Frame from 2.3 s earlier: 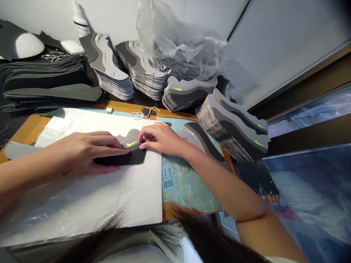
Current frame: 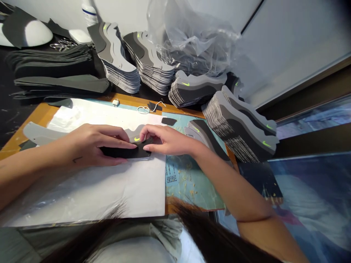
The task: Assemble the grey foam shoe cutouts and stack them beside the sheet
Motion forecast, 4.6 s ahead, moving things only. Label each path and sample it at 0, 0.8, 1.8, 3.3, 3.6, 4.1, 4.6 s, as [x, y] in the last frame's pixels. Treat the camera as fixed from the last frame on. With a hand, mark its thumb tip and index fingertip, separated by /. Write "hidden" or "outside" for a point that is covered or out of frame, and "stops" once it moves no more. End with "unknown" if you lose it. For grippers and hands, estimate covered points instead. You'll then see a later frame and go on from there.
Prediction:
right hand: [146, 148]/[142, 143] [143, 155]/[142, 147] stops

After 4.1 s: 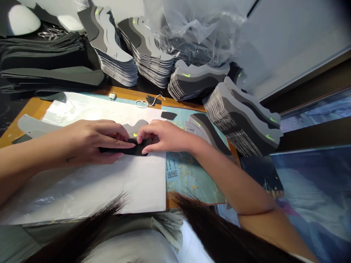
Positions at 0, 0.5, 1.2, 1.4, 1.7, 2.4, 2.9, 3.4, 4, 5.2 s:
black wavy foam strip: [115, 150] [116, 150] [117, 151] [117, 151] [116, 150] [117, 151] [115, 153] [113, 152] [113, 152] [122, 150]
left hand: [120, 147]/[134, 149] [120, 147]/[135, 150] [122, 148]/[136, 148] [121, 147]/[135, 148] [120, 147]/[136, 148] [120, 148]/[134, 149] [117, 146]/[135, 148] [117, 147]/[133, 147] [120, 148]/[136, 149] [124, 153]/[146, 148]
right hand: [143, 152]/[141, 145] [144, 151]/[140, 145] [148, 140]/[140, 139] [147, 141]/[142, 141] [147, 134]/[147, 135] [143, 136]/[150, 134] [143, 137]/[149, 134] [142, 141]/[148, 134] [140, 146]/[146, 138] [143, 144]/[146, 141]

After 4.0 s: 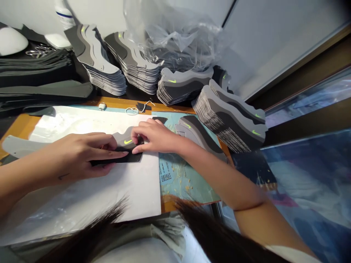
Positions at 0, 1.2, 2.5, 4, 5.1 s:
black wavy foam strip: [105, 161] [114, 158] [119, 155] [113, 159] [115, 159]
left hand: [112, 156]/[128, 156] [116, 161]/[137, 155] [124, 157]/[132, 158] [130, 157]/[131, 161] [132, 156]/[132, 162]
right hand: [132, 153]/[138, 144] [136, 150]/[138, 147] [136, 153]/[139, 151] [137, 154]/[140, 151] [131, 147]/[134, 146]

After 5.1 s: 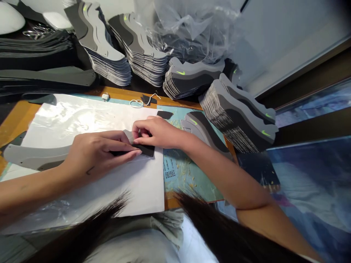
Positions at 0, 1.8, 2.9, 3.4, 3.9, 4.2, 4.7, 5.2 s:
black wavy foam strip: [118, 153] [110, 157] [98, 166] [95, 167] [95, 170] [95, 166] [100, 154] [102, 154]
right hand: [135, 141]/[138, 140] [144, 161]/[138, 149] [124, 157]/[140, 151] [117, 158]/[136, 151] [115, 168]/[131, 164] [116, 168]/[135, 158] [124, 145]/[139, 143] [123, 144]/[136, 144]

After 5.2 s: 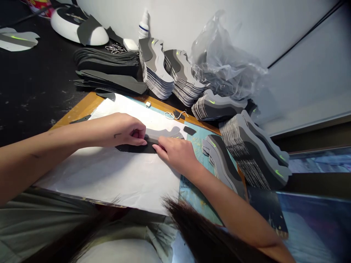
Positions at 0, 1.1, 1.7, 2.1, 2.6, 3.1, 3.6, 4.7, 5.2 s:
grey foam shoe cutout with green swoosh: [150, 134] [150, 134] [150, 134] [150, 134] [150, 134] [147, 132] [150, 124] [156, 133] [159, 138]
black wavy foam strip: [135, 148] [134, 148] [131, 147] [131, 146] [133, 146] [141, 136] hidden hidden hidden
left hand: [146, 143]/[137, 143] [140, 144]/[133, 143] [137, 140]/[134, 141] [133, 145]/[131, 141] [132, 150]/[133, 143] [144, 147]/[152, 135] [146, 116]/[149, 103] [153, 127]/[159, 116] [144, 129]/[155, 136]
right hand: [154, 145]/[161, 148] [154, 146]/[160, 148] [141, 182]/[138, 143] [135, 184]/[137, 145] [147, 171]/[140, 145] [174, 141]/[166, 133] [193, 116]/[189, 117] [187, 120]/[182, 120] [191, 119]/[166, 131]

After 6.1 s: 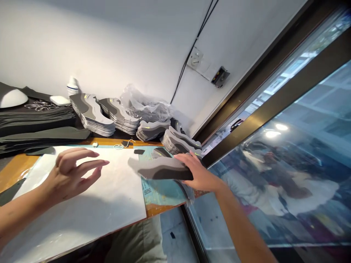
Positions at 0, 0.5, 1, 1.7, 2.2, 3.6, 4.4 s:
grey foam shoe cutout with green swoosh: [163, 164] [105, 197] [83, 205] [193, 162] [183, 152] stops
black wavy foam strip: [171, 175] [119, 191] [114, 193] [196, 170] [186, 156] stops
left hand: [96, 165]/[106, 165] [105, 161]/[110, 156] [116, 182]/[121, 172] [97, 149]/[97, 144] [100, 152]/[100, 148] [102, 156]/[103, 157] outside
right hand: [181, 179]/[172, 157] [144, 161]/[127, 161] [136, 163]/[138, 159] [173, 141]/[173, 144] [163, 167]/[169, 150] [166, 162]/[171, 151] [144, 155]/[143, 143]

